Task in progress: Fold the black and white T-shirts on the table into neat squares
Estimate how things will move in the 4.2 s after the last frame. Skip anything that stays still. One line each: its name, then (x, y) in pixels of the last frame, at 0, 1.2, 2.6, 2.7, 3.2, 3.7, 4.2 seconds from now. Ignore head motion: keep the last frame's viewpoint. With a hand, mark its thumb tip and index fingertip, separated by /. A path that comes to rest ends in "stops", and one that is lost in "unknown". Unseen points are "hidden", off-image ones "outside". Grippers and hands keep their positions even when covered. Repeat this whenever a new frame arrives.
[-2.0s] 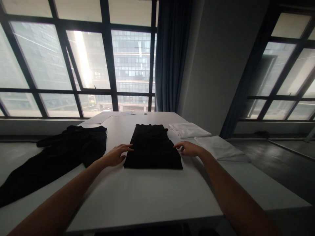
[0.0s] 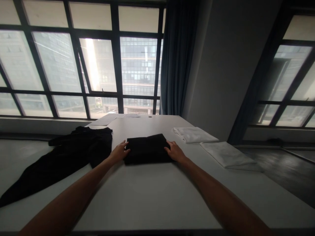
plain black T-shirt: (147, 149) (146, 150) (186, 130) (188, 129) (190, 132) stops
black Nike logo T-shirt: (92, 144) (92, 144) (92, 144) (92, 144) (89, 148) (145, 153) (150, 151)
left hand: (130, 147)/(131, 141) (138, 154)/(136, 149) (138, 160)/(140, 155) (135, 155)/(136, 154) (103, 145)/(104, 143) (145, 163)/(150, 154) (129, 151)/(130, 153)
right hand: (166, 146)/(166, 140) (164, 146)/(168, 153) unknown

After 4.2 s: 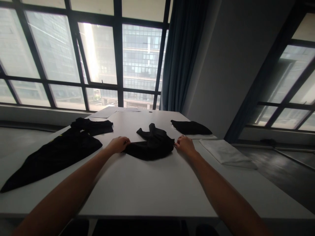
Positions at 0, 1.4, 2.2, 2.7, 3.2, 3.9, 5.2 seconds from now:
black Nike logo T-shirt: (151, 144) (147, 152) (145, 153) (145, 160) (141, 162) (146, 144) (149, 147)
left hand: (131, 143)/(131, 145) (139, 164)/(144, 145) (128, 140)/(127, 137) (140, 148)/(135, 143) (129, 158)/(137, 146) (130, 149)/(126, 140) (116, 157)/(123, 151)
right hand: (174, 143)/(176, 145) (159, 153)/(154, 145) (168, 149)/(163, 145) (163, 143)/(164, 149) (168, 147)/(163, 145) (177, 135)/(176, 134) (181, 154)/(183, 147)

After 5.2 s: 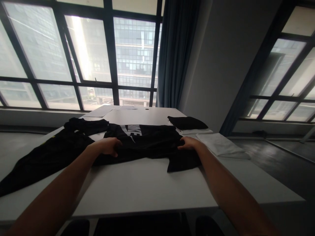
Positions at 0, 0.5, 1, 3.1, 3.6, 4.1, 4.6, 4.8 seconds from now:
black Nike logo T-shirt: (147, 144) (148, 147) (144, 151) (142, 142) (141, 144) (143, 148) (144, 142) (144, 143)
left hand: (113, 156)/(120, 149) (109, 148)/(111, 148) (119, 145)/(122, 136) (86, 155)/(95, 154) (92, 150)/(94, 151) (88, 146)/(91, 148) (97, 145)/(98, 139) (96, 144)/(98, 140)
right hand: (178, 149)/(180, 142) (177, 148)/(179, 143) (169, 130)/(170, 128) (195, 162)/(184, 152) (189, 163)/(184, 156) (196, 145)/(197, 142) (182, 146)/(185, 141) (188, 152)/(184, 141)

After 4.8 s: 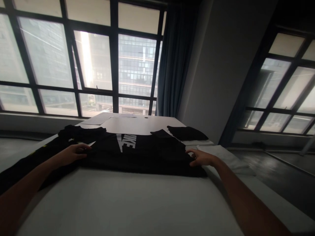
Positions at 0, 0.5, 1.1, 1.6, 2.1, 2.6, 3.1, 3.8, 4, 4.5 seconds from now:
black Nike logo T-shirt: (143, 155) (143, 158) (140, 156) (143, 155) (141, 175) (136, 177) (138, 161) (142, 165) (140, 165) (138, 167)
left hand: (90, 156)/(93, 150) (97, 156)/(97, 152) (95, 152)/(94, 150) (113, 165)/(117, 157) (108, 165)/(112, 161) (100, 149)/(101, 144) (95, 141)/(97, 139) (96, 151)/(96, 152) (96, 157)/(94, 157) (104, 170)/(111, 156)
right hand: (190, 166)/(185, 154) (186, 153)/(188, 148) (184, 148)/(181, 142) (171, 155)/(172, 149) (175, 160)/(179, 160) (166, 142)/(161, 136) (179, 134)/(177, 132) (182, 144)/(180, 144) (185, 153)/(184, 154) (169, 158)/(171, 152)

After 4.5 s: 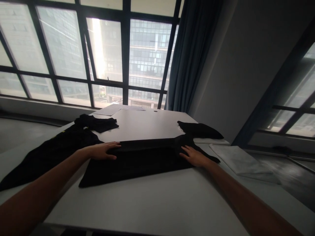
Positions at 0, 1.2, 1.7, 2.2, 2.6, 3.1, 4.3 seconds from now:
black Nike logo T-shirt: (147, 159) (154, 141) (161, 141) (164, 145) (167, 150) (164, 150) (161, 175)
left hand: (115, 159)/(121, 147) (140, 164)/(144, 157) (152, 151)/(148, 155) (154, 152)/(150, 156) (160, 164)/(158, 166) (156, 177)/(160, 164) (151, 162)/(149, 150)
right hand: (179, 154)/(180, 148) (153, 151)/(153, 145) (169, 159)/(167, 159) (178, 155)/(175, 154) (184, 171)/(183, 171) (174, 161)/(173, 150) (173, 151)/(173, 152)

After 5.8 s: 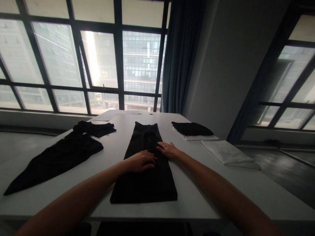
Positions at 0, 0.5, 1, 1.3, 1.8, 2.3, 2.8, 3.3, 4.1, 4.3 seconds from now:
black Nike logo T-shirt: (147, 163) (149, 161) (153, 171) (154, 174) (152, 165) (147, 162) (151, 148) (153, 146) (152, 146) (152, 150)
left hand: (154, 168)/(158, 166) (165, 193)/(175, 178) (144, 156)/(143, 152) (140, 138)/(140, 134) (138, 135)/(134, 132) (144, 140)/(141, 137) (144, 134)/(143, 132) (145, 169)/(148, 153) (136, 157)/(137, 158) (133, 159)/(133, 160)
right hand: (156, 147)/(157, 143) (153, 140)/(155, 137) (151, 141)/(154, 141) (152, 137)/(154, 133) (152, 129)/(152, 126) (149, 141)/(151, 137) (154, 136)/(155, 135) (165, 154)/(163, 148) (171, 153)/(168, 154) (173, 158)/(171, 159)

